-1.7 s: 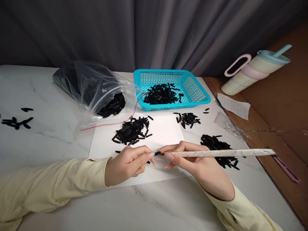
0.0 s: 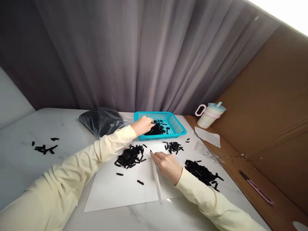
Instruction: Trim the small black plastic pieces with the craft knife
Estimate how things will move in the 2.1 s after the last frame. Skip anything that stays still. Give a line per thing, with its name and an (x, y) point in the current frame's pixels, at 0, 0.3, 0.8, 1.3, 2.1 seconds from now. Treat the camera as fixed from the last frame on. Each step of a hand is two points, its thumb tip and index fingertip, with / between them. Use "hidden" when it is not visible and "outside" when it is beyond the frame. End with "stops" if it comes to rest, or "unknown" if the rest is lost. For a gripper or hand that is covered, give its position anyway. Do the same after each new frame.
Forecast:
white-handled craft knife: (156, 176) (157, 183) stops
handful of black plastic pieces: (151, 126) (141, 148) (145, 158) (145, 160) (143, 156)
left hand: (157, 117)/(157, 120) (153, 136)/(156, 145) (150, 150)/(151, 150) (151, 151)/(151, 150) (147, 148)/(148, 150)
right hand: (156, 159)/(149, 155) (152, 158)/(153, 160) (147, 175)/(148, 164) (148, 170)/(145, 163) (149, 167)/(146, 157)

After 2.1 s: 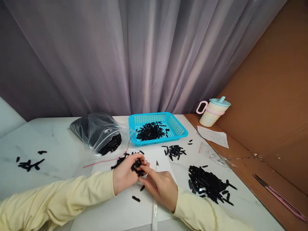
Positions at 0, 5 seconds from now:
handful of black plastic pieces: (138, 167) (126, 157)
left hand: (142, 157)/(142, 160) (137, 141)/(126, 146)

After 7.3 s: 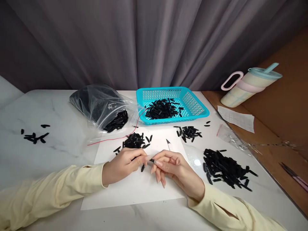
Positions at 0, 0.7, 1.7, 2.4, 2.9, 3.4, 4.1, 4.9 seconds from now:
handful of black plastic pieces: (136, 158) (136, 162) (137, 165) hidden hidden hidden (137, 164) hidden
left hand: (147, 157)/(143, 168) (149, 159)/(146, 170) (147, 162)/(151, 169) (145, 161)/(144, 175) (146, 163)/(145, 175) (146, 163)/(145, 176) (145, 164)/(149, 161) (145, 163)/(144, 165)
right hand: (156, 161)/(154, 165) (151, 170)/(150, 157) (155, 165)/(152, 164) (156, 165)/(151, 166) (158, 167)/(151, 167) (158, 167)/(151, 169) unknown

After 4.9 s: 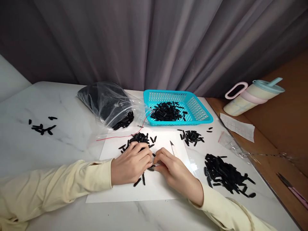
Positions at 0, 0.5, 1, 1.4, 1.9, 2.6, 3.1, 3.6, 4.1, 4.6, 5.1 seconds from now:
left hand: (150, 162)/(148, 164) (147, 160)/(150, 164) (146, 161)/(147, 169) (147, 161)/(145, 171) (146, 162)/(148, 170) (146, 163)/(148, 170) (146, 163)/(146, 172) (146, 164)/(145, 173) (146, 164)/(145, 173) (147, 165)/(147, 173) (146, 163)/(141, 175)
right hand: (158, 163)/(154, 166) (159, 163)/(155, 165) (161, 164)/(156, 167) (160, 166)/(156, 170) (161, 167)/(155, 170) (162, 167)/(155, 169) (162, 168)/(156, 170) (161, 169)/(156, 172) (160, 170)/(155, 173) (161, 169)/(156, 174) (159, 169)/(157, 178)

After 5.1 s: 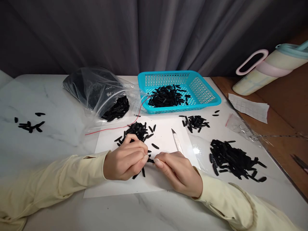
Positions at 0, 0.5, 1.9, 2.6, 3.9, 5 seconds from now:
white-handled craft knife: (180, 153) (180, 153) (180, 153) (180, 153) (207, 157) hidden
left hand: (144, 156)/(139, 169) (144, 147)/(135, 167) (144, 152)/(134, 171) (151, 155)/(162, 149) (150, 135)/(154, 152) (152, 140)/(143, 156)
right hand: (158, 161)/(156, 171) (156, 161)/(151, 161) (157, 161)/(151, 167) (155, 160)/(153, 165) (185, 140)/(189, 147) (179, 148)/(185, 157)

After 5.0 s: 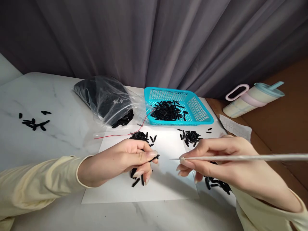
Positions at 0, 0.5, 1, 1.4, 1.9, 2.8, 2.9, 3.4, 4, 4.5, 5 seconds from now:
white-handled craft knife: (241, 158) (231, 163) (231, 164) (232, 165) (233, 164) (231, 188) (231, 188) (231, 184) (178, 196) (167, 191) (191, 186)
small black plastic piece: (155, 157) (153, 155) (153, 149) (156, 152) (157, 155) (156, 155) (156, 155) (156, 154) (150, 149) (148, 146) (149, 146)
left hand: (160, 151)/(151, 164) (156, 148)/(139, 167) (154, 144)/(160, 160) (157, 150)/(163, 167) (158, 153)/(163, 171) (158, 151)/(161, 169) (157, 151)/(161, 169) (157, 151)/(161, 168) (153, 145)/(156, 159) (149, 141)/(153, 155) (150, 142)/(155, 154)
right hand: (182, 160)/(186, 168) (168, 157)/(186, 170) (167, 154)/(183, 167) (170, 157)/(183, 170) (170, 158)/(184, 172) (169, 160)/(174, 174) (169, 161)/(174, 174) (169, 160)/(169, 170) (169, 165)/(154, 165) (164, 163)/(150, 158) (164, 153)/(161, 159)

